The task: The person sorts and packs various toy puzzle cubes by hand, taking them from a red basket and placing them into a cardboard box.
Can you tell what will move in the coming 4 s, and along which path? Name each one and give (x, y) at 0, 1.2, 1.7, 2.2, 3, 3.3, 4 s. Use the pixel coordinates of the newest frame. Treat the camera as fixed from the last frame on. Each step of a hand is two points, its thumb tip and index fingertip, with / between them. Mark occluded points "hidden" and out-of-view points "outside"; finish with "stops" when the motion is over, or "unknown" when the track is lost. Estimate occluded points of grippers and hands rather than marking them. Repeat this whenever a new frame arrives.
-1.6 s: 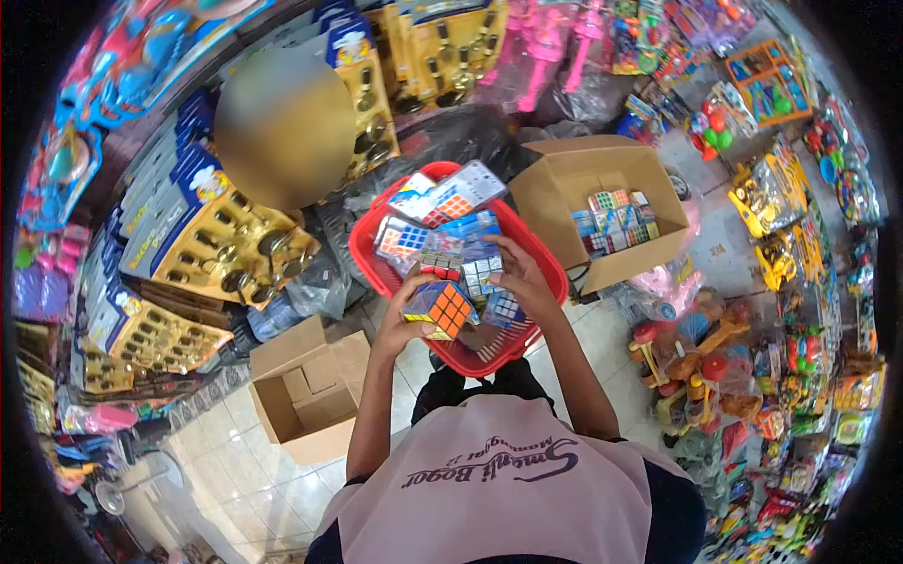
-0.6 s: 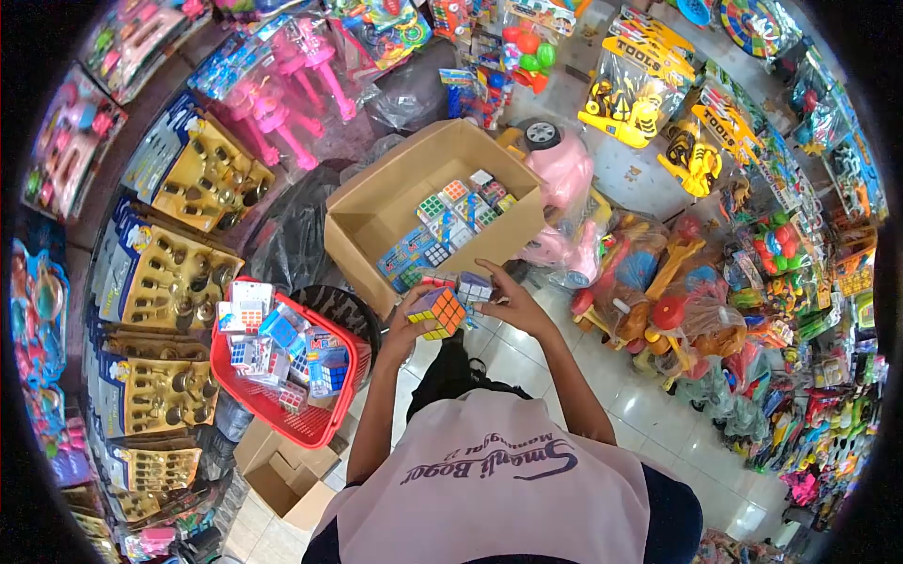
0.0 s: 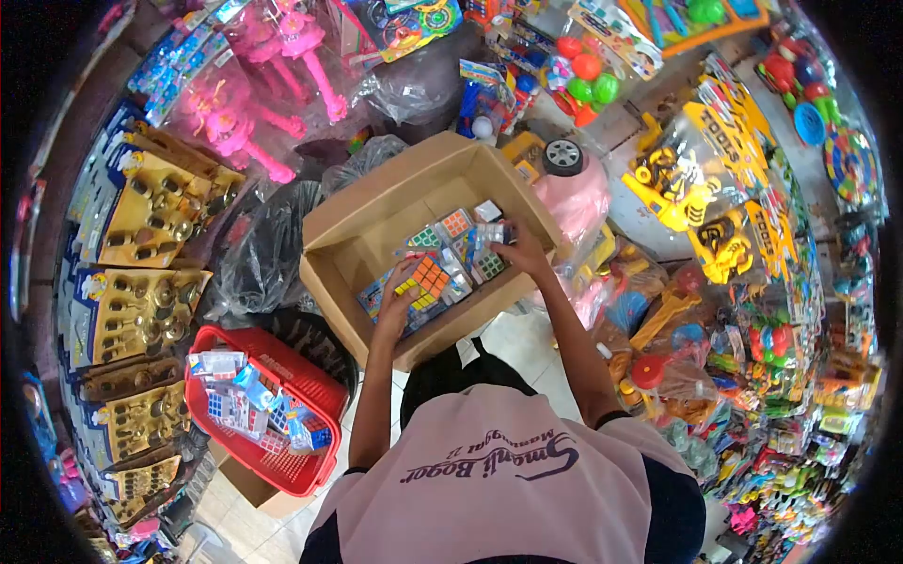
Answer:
large cube with orange, yellow and blue faces: (423, 283) (458, 232) (445, 218) (431, 212) (451, 233) stops
pair of small wrapped puzzle cubes: (492, 235) (450, 217) (471, 195) stops
left hand: (418, 289)/(416, 262) (467, 246)/(463, 214) (452, 223)/(444, 199) (440, 213)/(426, 200) (461, 236)/(453, 210) stops
right hand: (489, 244)/(506, 220) (455, 213)/(449, 206) (474, 196)/(486, 173) (471, 205)/(475, 184) (475, 202)/(476, 186) (471, 206)/(469, 184) (470, 188)/(459, 177)

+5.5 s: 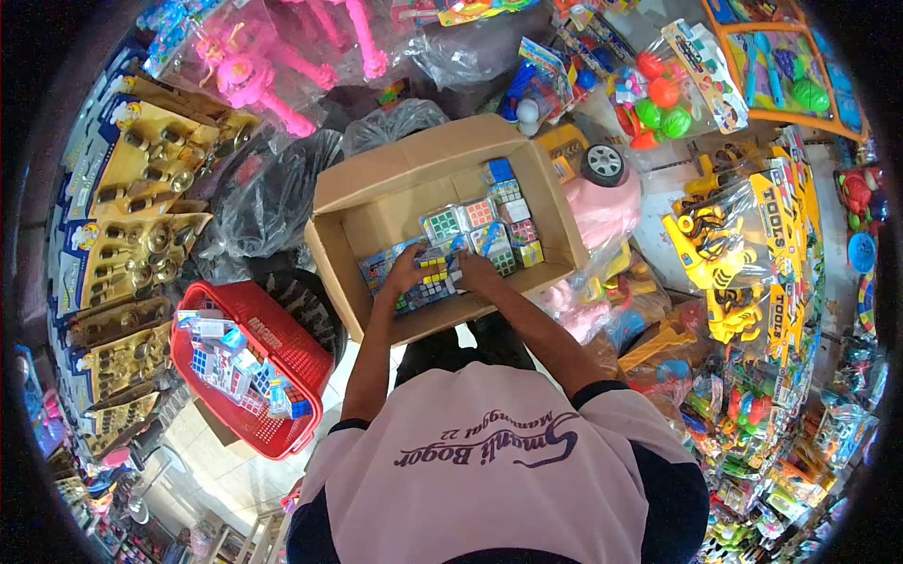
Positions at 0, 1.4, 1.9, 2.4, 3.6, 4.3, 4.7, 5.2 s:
large cube with orange, yellow and blue faces: (432, 268) (470, 181) (479, 178) stops
left hand: (439, 267)/(427, 247) (468, 188)/(463, 154) (481, 191)/(469, 176) (479, 195)/(472, 184) (419, 409)/(415, 402) (347, 449)/(344, 441) (286, 476)/(288, 469) (228, 428)/(219, 418)
right hand: (455, 285)/(461, 254) (473, 189)/(480, 173) (486, 195)/(489, 178) (490, 201)/(491, 177) (474, 391)/(475, 388) (385, 432)/(389, 426) (325, 458)/(329, 453) (247, 405)/(246, 396)

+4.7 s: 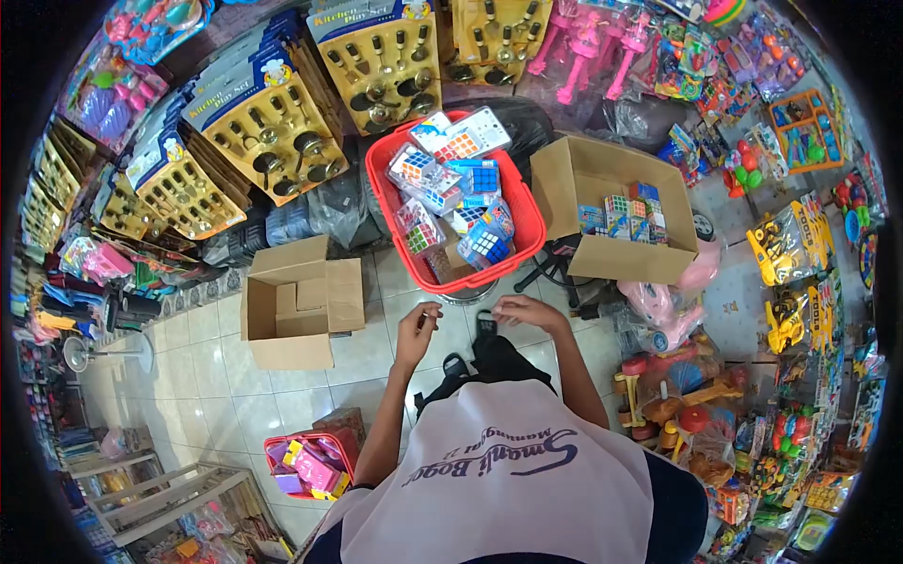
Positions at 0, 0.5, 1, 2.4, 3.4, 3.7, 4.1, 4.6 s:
blue-faced cube in white blister pack: (419, 173) (419, 173) (423, 166) (446, 225) (403, 224) (402, 221) stops
black-edged cube on blue Magic card: (485, 243) (485, 243) (485, 243) (485, 243) (473, 242) (463, 250) stops
left hand: (436, 311)/(440, 308) (440, 204)/(437, 190) (428, 171)/(416, 152) (429, 208)/(437, 208) (380, 213)/(391, 216) (380, 213)/(389, 215) (378, 205)/(387, 206) (379, 201)/(391, 198)
right hand: (499, 309)/(495, 314) (483, 196)/(483, 191) (436, 190)/(438, 167) (464, 198)/(461, 196) (470, 257)/(491, 235) (470, 222)/(486, 219) (438, 215)/(441, 182) (447, 200)/(454, 186)

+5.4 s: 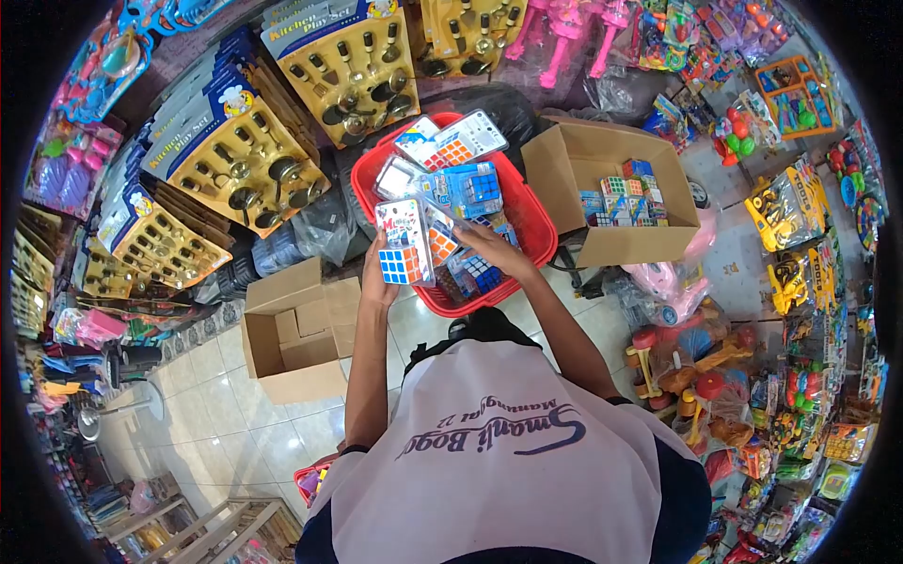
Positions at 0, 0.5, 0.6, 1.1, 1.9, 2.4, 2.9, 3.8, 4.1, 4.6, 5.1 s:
blue-faced cube in white blister pack: (404, 244) (386, 253) (386, 252) (384, 252) (520, 184) (575, 159) (573, 161) (565, 156) (566, 153) (570, 159) (592, 139)
orange and blue cube in blister pack: (437, 237) (421, 243) (420, 242) (424, 238) (558, 181) (600, 157) (597, 156) (589, 151) (589, 148) (595, 154) (617, 141)
black-edged cube on blue Magic card: (477, 271) (474, 270) (474, 268) (494, 239) (656, 200) (662, 185) (605, 200) (598, 210) stops
left hand: (381, 233)/(399, 224) (364, 244)/(382, 235) (365, 244)/(382, 235) (362, 241)/(396, 242) (497, 160)/(526, 176) (562, 145)/(578, 154) (557, 147)/(575, 154) (551, 143)/(563, 148) (550, 142)/(567, 146) (558, 145)/(568, 149) (581, 127)/(587, 131)
right hand: (458, 230)/(448, 227) (482, 259)/(474, 244) (482, 256)/(477, 243) (518, 231)/(526, 225) (675, 209)/(673, 196) (673, 179)/(673, 182) (605, 190)/(606, 186) (596, 206)/(592, 185) (597, 210)/(595, 191) (599, 188)/(595, 175) (628, 139)/(617, 134)

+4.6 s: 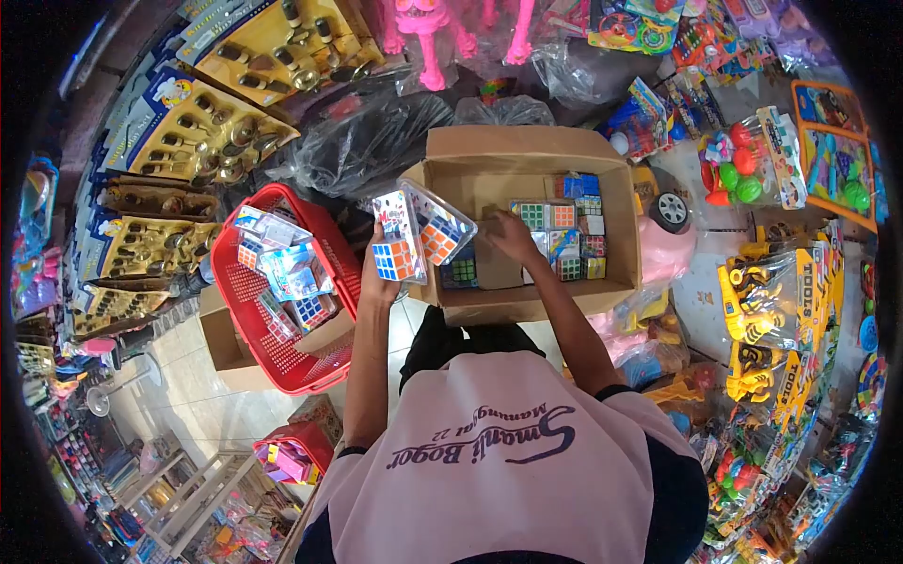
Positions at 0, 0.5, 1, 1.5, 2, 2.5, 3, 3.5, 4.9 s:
blue-faced cube in white blister pack: (397, 241) (438, 204) (458, 181) (397, 180) (399, 186) (394, 186) (394, 189) (415, 181) (507, 187)
orange and blue cube in blister pack: (439, 227) (482, 204) (494, 178) (485, 190) (464, 200) (472, 193) (456, 186) (462, 184) (465, 189)
left hand: (376, 228)/(399, 223) (415, 192)/(434, 189) (432, 165)/(450, 164) (368, 171)/(393, 167) (371, 178)/(394, 175) (367, 178)/(386, 176) (367, 180)/(385, 179) (388, 170)/(401, 164) (456, 198)/(465, 182)
right hand: (481, 240)/(487, 214) (503, 196)/(495, 180) (488, 204)/(498, 155) (490, 214)/(495, 180) (461, 196)/(476, 199) (449, 204)/(461, 183) (441, 194)/(458, 173) (468, 188)/(468, 182) (524, 192)/(524, 177)

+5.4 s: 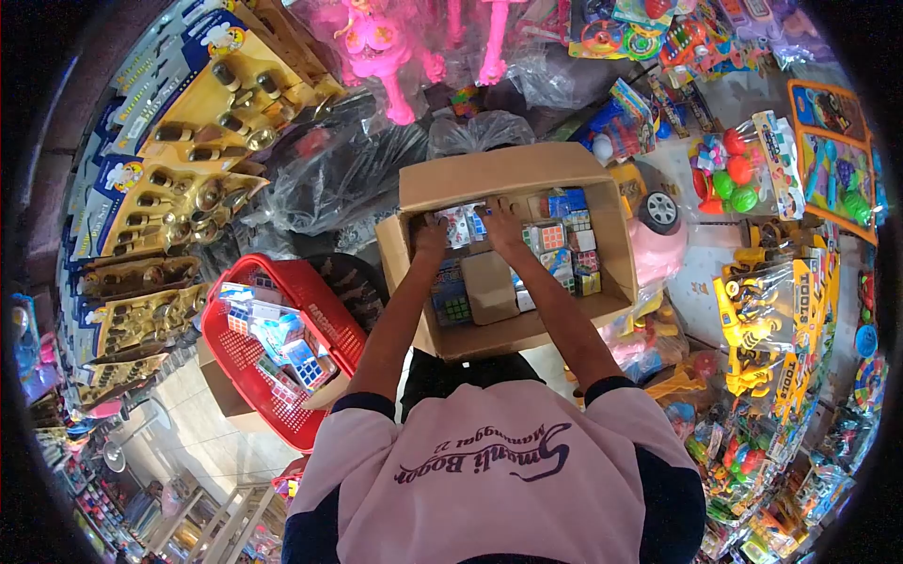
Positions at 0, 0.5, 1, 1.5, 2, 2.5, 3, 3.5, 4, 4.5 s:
left hand: (438, 237)/(441, 221) (446, 242)/(451, 218) (453, 243)/(458, 221) (480, 242)/(498, 222) (480, 235)/(495, 220) (480, 231)/(494, 218) (476, 232)/(498, 218) (467, 243)/(476, 220) (461, 265)/(459, 254) (464, 275)/(470, 251)
right hand: (490, 223)/(479, 209) (481, 228)/(482, 195) (489, 229)/(493, 201) (504, 246)/(506, 226) (510, 245)/(512, 228) (509, 244)/(511, 228) (506, 246)/(513, 223) (506, 252)/(515, 227) (499, 273)/(506, 251) (503, 304)/(508, 286)

